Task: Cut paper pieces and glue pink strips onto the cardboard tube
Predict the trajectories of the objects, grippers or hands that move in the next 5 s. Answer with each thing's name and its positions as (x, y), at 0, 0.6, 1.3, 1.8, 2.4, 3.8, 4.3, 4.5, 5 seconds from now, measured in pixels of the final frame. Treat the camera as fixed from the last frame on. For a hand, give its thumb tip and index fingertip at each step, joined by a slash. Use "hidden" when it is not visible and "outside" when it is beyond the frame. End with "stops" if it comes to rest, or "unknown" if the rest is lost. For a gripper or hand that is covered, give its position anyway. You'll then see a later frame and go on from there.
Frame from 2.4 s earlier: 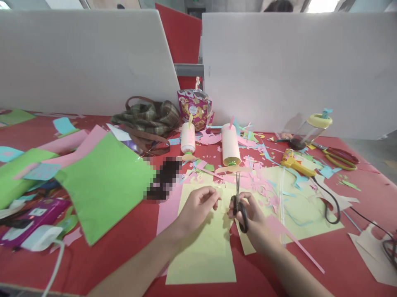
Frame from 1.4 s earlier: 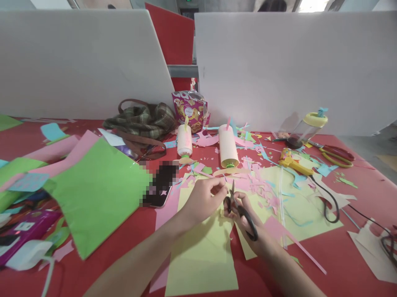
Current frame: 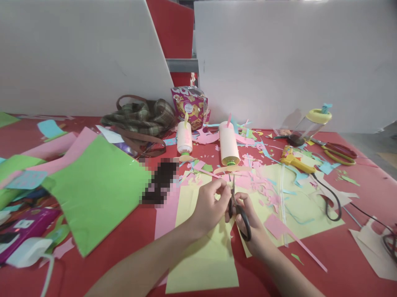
black-handled scissors: (234, 204) (234, 204) (236, 204) (235, 203) (232, 208) (241, 203) (244, 200) (245, 199) (235, 205)
small yellow paper piece: (230, 185) (230, 186) (232, 186) (230, 186) (224, 189) (229, 215) (231, 209) (231, 209) (226, 180)
left hand: (229, 187)/(226, 200) (230, 188)/(227, 201) (231, 188)/(228, 200) (229, 189)/(227, 201) (222, 190)/(216, 198) (222, 219)/(219, 225) (226, 213)/(226, 219) (226, 212)/(225, 220) (225, 182)/(223, 193)
right hand: (239, 213)/(235, 205) (239, 213)/(235, 206) (244, 216)/(236, 206) (242, 217)/(235, 207) (236, 219)/(234, 209) (229, 218)/(242, 204) (234, 211)/(245, 200) (234, 212)/(245, 200) (237, 218)/(235, 205)

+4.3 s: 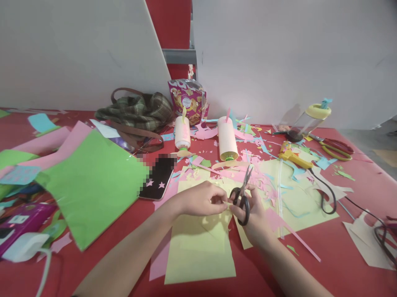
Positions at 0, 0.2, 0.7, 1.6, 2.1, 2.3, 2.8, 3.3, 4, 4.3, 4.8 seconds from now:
black-handled scissors: (242, 194) (242, 194) (232, 199) (233, 197) (233, 196) (233, 196) (231, 200) (227, 204) (228, 204) (238, 197) (236, 197)
small yellow paper piece: (229, 203) (229, 203) (224, 175) (229, 181) (230, 181) (229, 181) (225, 182) (220, 184) (217, 188) (226, 205) (225, 209)
left hand: (223, 207)/(223, 212) (224, 206)/(222, 214) (223, 177)/(221, 188) (227, 184)/(227, 196) (228, 185)/(228, 194) (229, 184)/(228, 195) (223, 183)/(223, 193) (217, 185)/(213, 195) (213, 192)/(208, 200) (219, 208)/(217, 216) (220, 211)/(218, 219)
right hand: (232, 205)/(243, 194) (232, 206)/(243, 194) (234, 211)/(232, 199) (237, 208)/(232, 198) (235, 205)/(233, 198) (236, 206)/(233, 199) (235, 209)/(232, 201) (229, 212)/(230, 203) (225, 211)/(234, 201) (229, 208)/(240, 197) (226, 213)/(239, 198)

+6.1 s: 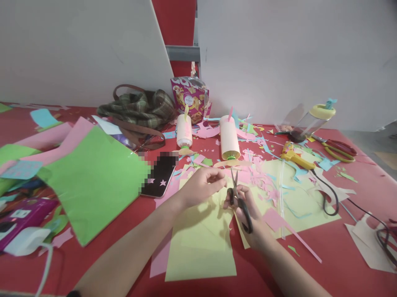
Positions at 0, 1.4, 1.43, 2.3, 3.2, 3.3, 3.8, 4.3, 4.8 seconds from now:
black-handled scissors: (236, 197) (236, 196) (236, 196) (232, 203) (232, 200) (234, 199) (240, 198) (242, 195) (245, 194)
small yellow paper piece: (227, 179) (232, 181) (232, 181) (225, 182) (222, 186) (224, 190) (229, 207) (230, 204) (232, 202)
left hand: (226, 182)/(222, 190) (232, 185)/(230, 194) (231, 184)/(230, 194) (223, 185)/(219, 193) (219, 191)/(213, 197) (221, 197)/(216, 201) (223, 211)/(218, 216) (224, 205)/(224, 211) (228, 205)/(227, 212)
right hand: (237, 208)/(236, 196) (240, 205)/(236, 197) (239, 205)/(235, 197) (234, 210)/(232, 201) (229, 208)/(236, 198) (231, 208)/(239, 195) (228, 211)/(241, 195) (232, 207)/(243, 194) (235, 204)/(246, 192)

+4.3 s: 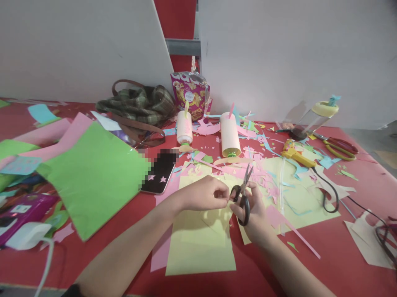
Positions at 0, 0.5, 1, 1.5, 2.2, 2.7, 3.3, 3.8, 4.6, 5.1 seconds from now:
black-handled scissors: (242, 192) (246, 191) (243, 191) (234, 196) (235, 193) (235, 192) (232, 196) (230, 200) (241, 193) (243, 191)
small yellow paper piece: (230, 200) (233, 198) (231, 191) (229, 176) (232, 177) (232, 177) (228, 178) (223, 180) (229, 203) (230, 201)
left hand: (224, 202)/(224, 208) (228, 202)/(227, 208) (228, 190)/(225, 198) (227, 179)/(226, 188) (231, 181)/(231, 192) (231, 181)/(229, 192) (226, 181)/(225, 189) (220, 182)/(215, 188) (223, 207)/(221, 213) (225, 203)/(224, 209)
right hand: (232, 203)/(243, 191) (235, 200)/(247, 189) (234, 199)/(245, 190) (237, 208)/(235, 195) (242, 204)/(236, 195) (239, 201)/(236, 196) (236, 205)/(235, 197) (231, 208)/(233, 200) (231, 206)/(243, 193) (233, 203)/(245, 192)

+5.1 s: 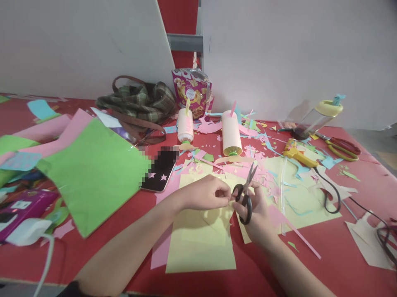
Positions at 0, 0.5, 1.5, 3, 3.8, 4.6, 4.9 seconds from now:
black-handled scissors: (245, 191) (250, 189) (236, 196) (236, 195) (231, 200) (246, 191) (252, 188)
small yellow paper piece: (231, 200) (236, 195) (232, 180) (232, 179) (224, 181) (233, 198) (238, 194)
left hand: (226, 202)/(225, 208) (234, 198)/(230, 208) (230, 184)/(230, 194) (229, 181)/(229, 191) (219, 184)/(215, 192) (226, 202)/(225, 210) (233, 200)/(233, 208)
right hand: (234, 203)/(247, 191) (239, 197)/(252, 188) (242, 210)/(236, 196) (238, 206)/(237, 196) (228, 209)/(235, 198) (235, 200)/(246, 190) (240, 197)/(253, 186)

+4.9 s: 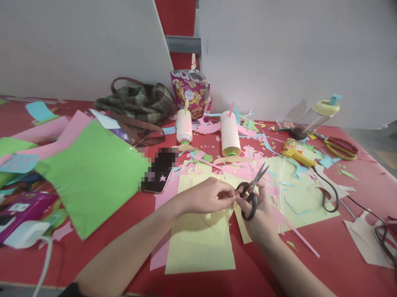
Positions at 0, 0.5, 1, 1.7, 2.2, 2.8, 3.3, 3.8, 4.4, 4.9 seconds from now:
black-handled scissors: (251, 188) (239, 191) (233, 197) (233, 196) (231, 199) (245, 190) (245, 190) (235, 196) (240, 192) (236, 195)
small yellow paper piece: (236, 194) (231, 181) (228, 179) (228, 180) (225, 182) (231, 196) (232, 197) (227, 202) (230, 176) (230, 176)
left hand: (231, 200)/(232, 208) (228, 185)/(227, 196) (226, 183)/(224, 191) (227, 183)/(226, 192) (222, 184)/(219, 191) (226, 197)/(226, 206) (228, 199)/(228, 208) (221, 206)/(225, 213) (228, 177)/(229, 184) (228, 179)/(230, 186)
right hand: (239, 197)/(251, 186) (237, 199)/(239, 192) (236, 208)/(233, 196) (235, 207)/(233, 197) (231, 209)/(230, 197) (234, 198)/(245, 189) (234, 199)/(245, 190) (224, 209)/(237, 194) (234, 198)/(240, 191) (233, 201)/(234, 193)

